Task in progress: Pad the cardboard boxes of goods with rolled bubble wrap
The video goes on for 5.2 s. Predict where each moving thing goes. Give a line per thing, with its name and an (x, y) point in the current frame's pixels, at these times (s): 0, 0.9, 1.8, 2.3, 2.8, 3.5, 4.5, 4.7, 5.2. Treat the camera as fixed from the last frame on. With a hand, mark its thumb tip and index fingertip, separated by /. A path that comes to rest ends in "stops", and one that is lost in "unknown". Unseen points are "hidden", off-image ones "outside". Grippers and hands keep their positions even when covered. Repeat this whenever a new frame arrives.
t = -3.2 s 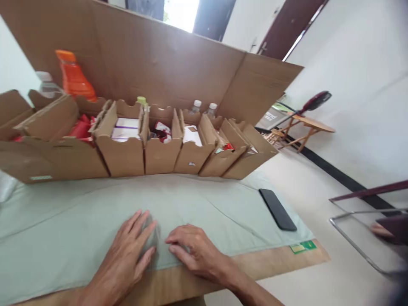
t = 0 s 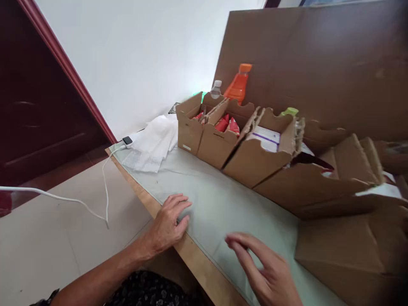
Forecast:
bubble wrap strip: (150, 146) (149, 139) (150, 142) (152, 145) (155, 141) (153, 146) (243, 265) (281, 301) outside
left hand: (185, 215)/(195, 205) (143, 140)/(143, 131) (152, 137)/(148, 131) (154, 138)/(151, 134) (157, 140)/(154, 135) (149, 131)/(145, 126) (178, 180)/(180, 167) (206, 234)/(214, 231) (208, 222)/(210, 211)
right hand: (233, 245)/(224, 242) (146, 160)/(146, 163) (152, 154)/(146, 152) (157, 148)/(153, 150) (160, 147)/(160, 145) (159, 152)/(165, 138) outside outside outside

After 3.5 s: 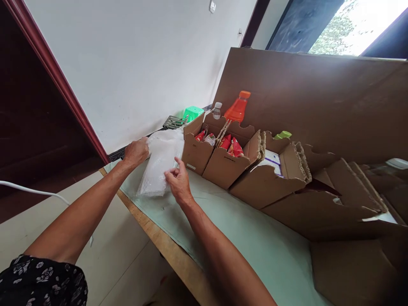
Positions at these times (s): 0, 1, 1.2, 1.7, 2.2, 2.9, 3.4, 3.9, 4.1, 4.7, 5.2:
bubble wrap strip: (159, 167) outside outside outside outside outside outside outside outside outside outside
left hand: (151, 149)/(147, 144) (192, 210)/(192, 194) (228, 275)/(234, 268) (228, 258)/(226, 242) (213, 250)/(209, 252) (259, 292)/(285, 305) outside outside outside outside outside
right hand: (165, 174)/(170, 158) outside outside outside outside outside outside outside outside outside outside

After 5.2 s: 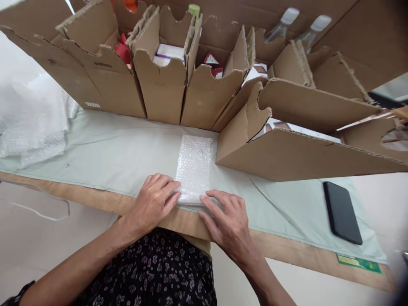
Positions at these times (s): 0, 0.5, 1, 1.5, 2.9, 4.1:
cardboard box with white and brown carton: (300, 138) (300, 138) (300, 138) (300, 138) (300, 138) (324, 159)
bubble wrap strip: (193, 173) (192, 183) (191, 186) (194, 185) (275, 122) (351, 234)
left hand: (177, 190)/(182, 185) (175, 193)/(180, 186) (176, 192)/(182, 184) (182, 211)/(185, 193) (205, 197)/(219, 191) (246, 199)/(244, 155)
right hand: (203, 204)/(200, 195) (208, 204)/(204, 194) (205, 200)/(202, 189) (201, 196)/(197, 186) (290, 120)/(257, 127) (333, 194)/(318, 184)

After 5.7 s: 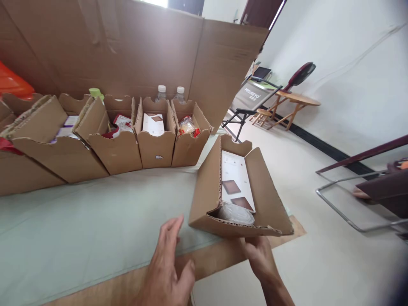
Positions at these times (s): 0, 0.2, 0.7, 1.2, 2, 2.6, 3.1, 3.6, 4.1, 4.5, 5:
cardboard box with white and brown carton: (236, 191) (233, 189) (228, 149) (218, 133) (203, 126) stops
cardboard box with red snack bag: (189, 136) (189, 136) (189, 136) (189, 136) (220, 188) (207, 203) (157, 167) (175, 153) stops
left hand: (182, 261)/(183, 219) (200, 256)/(194, 209) (201, 227)/(205, 194) (147, 239)/(157, 220) (142, 235)/(149, 216) (149, 239)/(140, 208) (106, 210)/(81, 186) (28, 269)/(39, 243) outside outside unknown
right hand: (239, 232)/(230, 215) (219, 228)/(221, 220) (226, 172)/(227, 162) (217, 151)/(220, 145) (242, 231)/(238, 223) (222, 243)/(227, 222) (166, 194)/(172, 176) unknown

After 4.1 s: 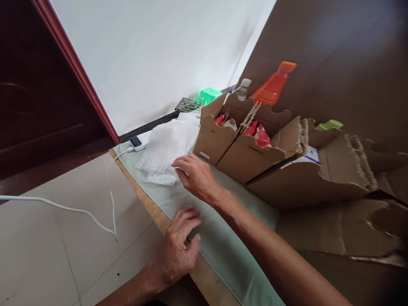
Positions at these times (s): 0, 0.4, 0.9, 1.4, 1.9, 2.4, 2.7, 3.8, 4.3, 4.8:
bubble wrap strip: (164, 150) (166, 146) (178, 177) (227, 305) (245, 281) (248, 281) (247, 266) (248, 255) (248, 269) (243, 281)
left hand: (195, 234)/(205, 224) (196, 233)/(208, 224) (143, 193)/(174, 196) outside/(251, 289) (249, 231)/(242, 209) outside outside (231, 272)/(235, 264) (231, 279)/(241, 276) (230, 279)/(242, 273)
right hand: (176, 169)/(169, 169) (148, 163)/(149, 168) (201, 220)/(190, 225) outside/(264, 289) outside/(273, 299) outside outside outside/(252, 299) (266, 304)/(253, 288) (256, 293)/(243, 275)

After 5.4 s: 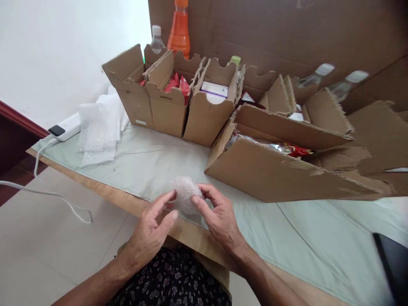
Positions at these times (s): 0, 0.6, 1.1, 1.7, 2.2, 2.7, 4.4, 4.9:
cardboard box with red snack bag: (284, 159) (284, 159) (284, 159) (284, 159) (269, 163) (222, 192) (221, 169) (193, 179)
bubble wrap strip: (187, 195) (248, 243) (274, 211) (297, 182) stops
left hand: (175, 210)/(176, 194) (232, 238)/(244, 225) (242, 167)/(266, 166) (240, 171)/(275, 163) (234, 173)/(226, 147) (180, 206)/(171, 181) (186, 182)/(175, 168) (167, 203)/(162, 190)
right hand: (192, 195)/(189, 191) (274, 242)/(267, 242) unknown

